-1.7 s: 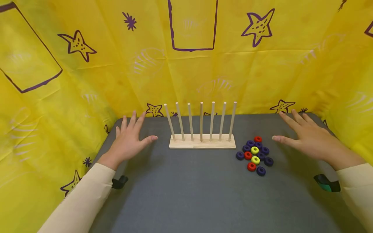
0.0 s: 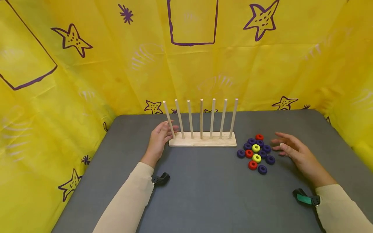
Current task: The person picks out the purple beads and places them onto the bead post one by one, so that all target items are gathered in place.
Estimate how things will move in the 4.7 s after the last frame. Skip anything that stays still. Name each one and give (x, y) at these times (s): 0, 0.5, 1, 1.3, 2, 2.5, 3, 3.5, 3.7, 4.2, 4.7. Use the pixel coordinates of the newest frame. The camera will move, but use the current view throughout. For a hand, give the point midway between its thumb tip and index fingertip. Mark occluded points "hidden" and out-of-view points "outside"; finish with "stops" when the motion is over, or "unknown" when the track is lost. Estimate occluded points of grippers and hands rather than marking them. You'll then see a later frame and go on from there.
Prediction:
purple ring bead: (270, 159) (270, 159) (270, 159) (271, 159) (273, 154) (273, 151) (273, 146) (271, 145) (268, 145) (261, 145) (251, 139)
right hand: (278, 139) (272, 149) (270, 155) (269, 158) (271, 155) (270, 152) (271, 147) (268, 146) (266, 146) (257, 147) (248, 142)

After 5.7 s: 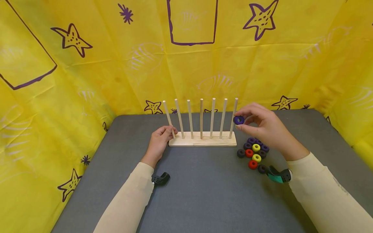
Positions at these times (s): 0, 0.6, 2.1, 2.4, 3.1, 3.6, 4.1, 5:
purple ring bead: (238, 120) (233, 107) (226, 99) (226, 100) (225, 104) (221, 137) stops
right hand: (235, 123) (229, 109) (222, 100) (222, 101) (221, 105) (221, 105) (226, 96) (242, 97)

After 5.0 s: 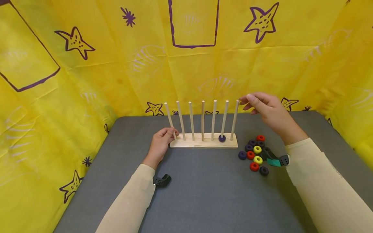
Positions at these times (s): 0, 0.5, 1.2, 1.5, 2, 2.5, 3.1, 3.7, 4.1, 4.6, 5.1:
right hand: (243, 99) (252, 103) (264, 116) (268, 122) (271, 130) (271, 139) (267, 148) (266, 150) (266, 150) (268, 149) (269, 148)

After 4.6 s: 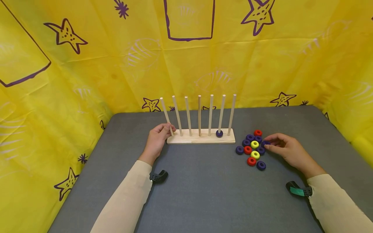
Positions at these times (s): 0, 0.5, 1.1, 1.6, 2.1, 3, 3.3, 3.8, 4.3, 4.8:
purple ring bead: (266, 143) (268, 142) (268, 142) (268, 141) (268, 140) (266, 137) (263, 137) (260, 137) (256, 136) (248, 135)
right hand: (265, 144) (267, 143) (267, 143) (267, 143) (266, 141) (262, 139) (260, 139) (257, 138) (253, 139) (246, 139)

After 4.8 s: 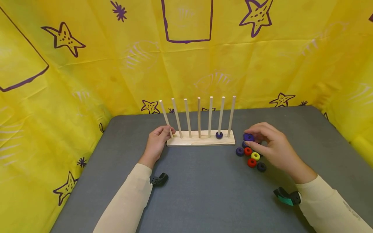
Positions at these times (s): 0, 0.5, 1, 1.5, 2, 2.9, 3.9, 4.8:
purple ring bead: (248, 137) (242, 131) (237, 121) (232, 112) (228, 103) (224, 97) (223, 97) (222, 102)
right hand: (245, 141) (240, 134) (234, 124) (229, 114) (224, 105) (220, 97) (220, 97) (219, 102)

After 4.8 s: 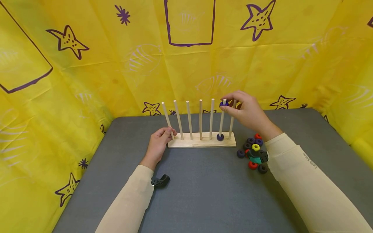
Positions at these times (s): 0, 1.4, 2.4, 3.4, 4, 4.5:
purple ring bead: (224, 104) (220, 134) stops
right hand: (220, 105) (232, 94) (245, 97) (261, 114) (267, 124) (266, 131)

